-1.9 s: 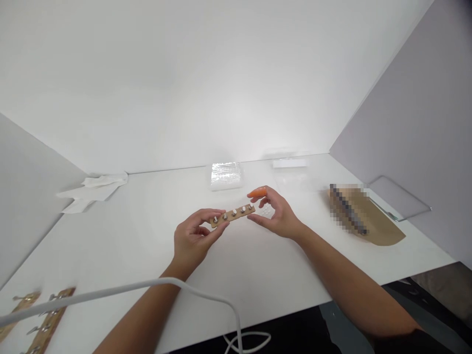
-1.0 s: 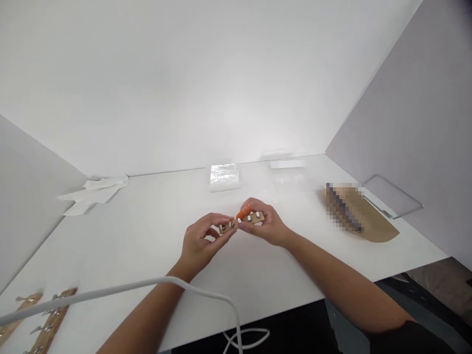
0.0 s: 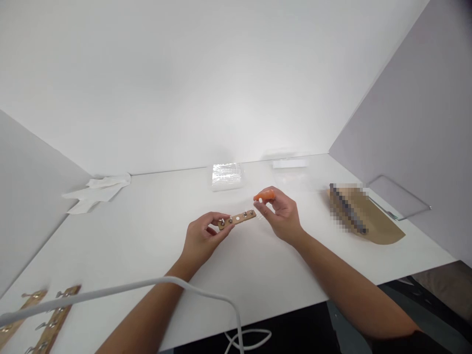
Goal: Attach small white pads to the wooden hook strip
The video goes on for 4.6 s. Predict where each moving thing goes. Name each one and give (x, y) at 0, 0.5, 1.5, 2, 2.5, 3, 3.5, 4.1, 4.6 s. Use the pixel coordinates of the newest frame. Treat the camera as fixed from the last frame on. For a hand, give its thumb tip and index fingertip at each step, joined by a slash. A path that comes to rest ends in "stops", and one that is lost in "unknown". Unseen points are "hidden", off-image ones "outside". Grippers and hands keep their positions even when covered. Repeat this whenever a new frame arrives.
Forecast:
small wooden hook strip: (237, 219) (235, 215) (230, 216) stops
small metal hook: (260, 201) (254, 199) (252, 207) (243, 220) (235, 229) (237, 227) (237, 226) (235, 233) (237, 227)
left hand: (232, 225)/(229, 220) (229, 222)/(226, 219) (226, 221)/(223, 218) (220, 222)/(219, 213) (231, 231)/(234, 232) (231, 232)/(237, 229) (230, 233)/(237, 230) (230, 237)/(233, 238) (232, 236)/(237, 233)
right hand: (256, 204)/(257, 204) (250, 202)/(253, 205) (253, 208)/(253, 209) (245, 223)/(245, 225) (239, 234)/(243, 236) (240, 232)/(244, 235) (242, 231)/(243, 233) (240, 236)/(243, 238) (240, 231)/(242, 231)

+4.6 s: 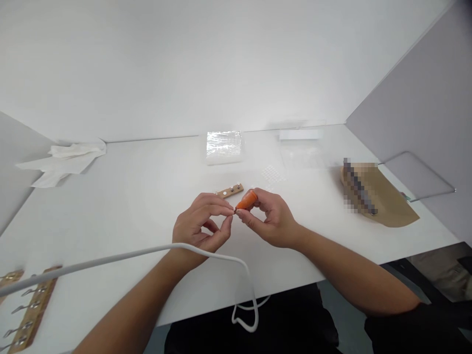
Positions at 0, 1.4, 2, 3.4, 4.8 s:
small metal hook: (235, 210) (236, 215) (236, 217) (235, 223) (238, 213)
left hand: (228, 219)/(234, 218) (230, 221)/(234, 216) (230, 222)/(237, 220) (229, 227)/(231, 229) (231, 220)/(237, 217)
right hand: (238, 215)/(240, 215) (242, 214)/(242, 216) (242, 213)/(243, 218) (237, 226)/(240, 225) (240, 214)/(249, 231)

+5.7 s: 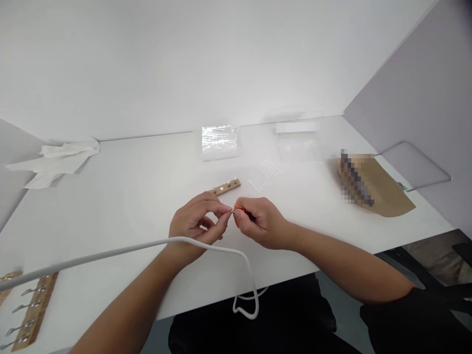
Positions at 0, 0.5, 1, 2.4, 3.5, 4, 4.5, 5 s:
small metal hook: (233, 210) (232, 213) (232, 212) (232, 219) (235, 220) (234, 223) (235, 217) (234, 217)
left hand: (228, 217)/(232, 214) (226, 220)/(231, 215) (225, 218)/(230, 217) (229, 221)/(231, 220) (231, 226)/(233, 221) (228, 225)/(234, 224) (231, 223)/(235, 220) (228, 220)/(233, 221)
right hand: (235, 216)/(248, 224) (237, 218)/(249, 226) (235, 218)/(250, 224) (233, 220)/(241, 234) (234, 221)/(244, 234) (236, 224)/(244, 236) (238, 222)/(248, 231) (238, 221)/(250, 230)

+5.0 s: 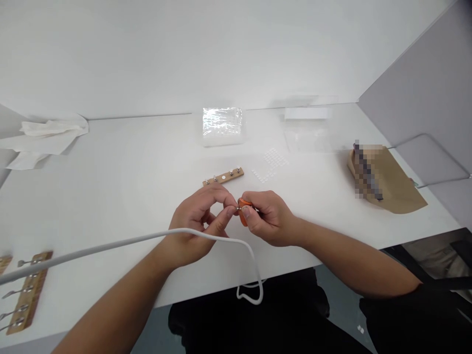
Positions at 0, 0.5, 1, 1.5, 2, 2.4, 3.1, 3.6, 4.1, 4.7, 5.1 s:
small metal hook: (238, 208) (237, 209) (241, 207) (242, 213) (235, 214) (233, 210) (233, 200) (233, 202) (231, 208) (233, 207) (234, 201)
left hand: (232, 212)/(237, 213) (233, 212)/(234, 216) (232, 210)/(240, 212) (237, 219)/(240, 216) (227, 215)/(232, 218) (226, 211)/(231, 214) (227, 206)/(229, 203) (227, 209)/(227, 208) (222, 211)/(222, 218) (223, 207)/(229, 209) (223, 206)/(233, 204)
right hand: (242, 213)/(255, 223) (240, 211)/(250, 225) (245, 205)/(251, 225) (243, 215)/(254, 227) (237, 217)/(247, 223) (235, 214)/(243, 220) (240, 203)/(238, 207) (239, 200)/(236, 202) (236, 210)/(238, 212) (239, 210)/(247, 217) (240, 201)/(242, 210)

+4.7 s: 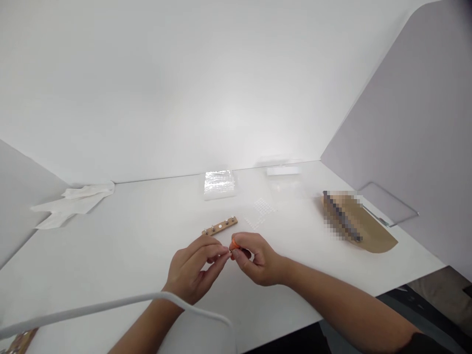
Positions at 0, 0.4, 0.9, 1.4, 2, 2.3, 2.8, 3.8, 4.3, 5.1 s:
small metal hook: (230, 253) (231, 247) (230, 245) (227, 247) (226, 250) (227, 252) (225, 253) (231, 252) (231, 242) (230, 245)
left hand: (222, 253)/(226, 254) (222, 253)/(229, 249) (223, 250)/(228, 249) (223, 252)/(225, 251) (225, 250)/(225, 253) (226, 255)/(225, 257) (228, 257)/(225, 258) (232, 252)/(229, 259) (228, 244)/(228, 252) (231, 243)/(228, 252)
right hand: (235, 256)/(242, 263) (236, 248)/(238, 257) (234, 245)/(239, 256) (234, 245)/(237, 255) (235, 243)/(242, 259) (234, 243)/(244, 259) (235, 245)/(243, 259) (237, 242)/(238, 251) (232, 242)/(230, 237) (230, 246)/(232, 248)

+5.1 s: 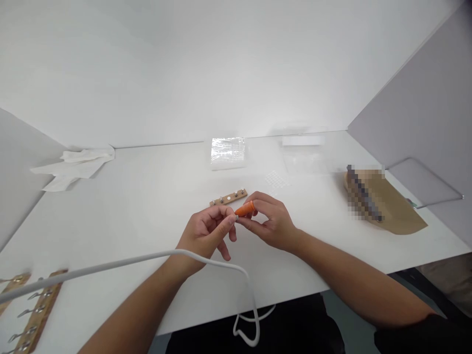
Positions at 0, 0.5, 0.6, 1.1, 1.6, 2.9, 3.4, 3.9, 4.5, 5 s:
small metal hook: (239, 218) (238, 216) (239, 216) (247, 196) (246, 196) (227, 195) stops
left hand: (241, 217)/(237, 225) (237, 212)/(235, 221) (231, 209)/(230, 216) (196, 198)/(197, 200) (191, 200)/(200, 193) (216, 205)/(209, 191) (217, 206)/(211, 194) stops
right hand: (239, 219)/(241, 220) (240, 217)/(242, 220) (241, 216)/(243, 219) (249, 200)/(249, 200) (246, 198)/(246, 198) (227, 198)/(227, 197) stops

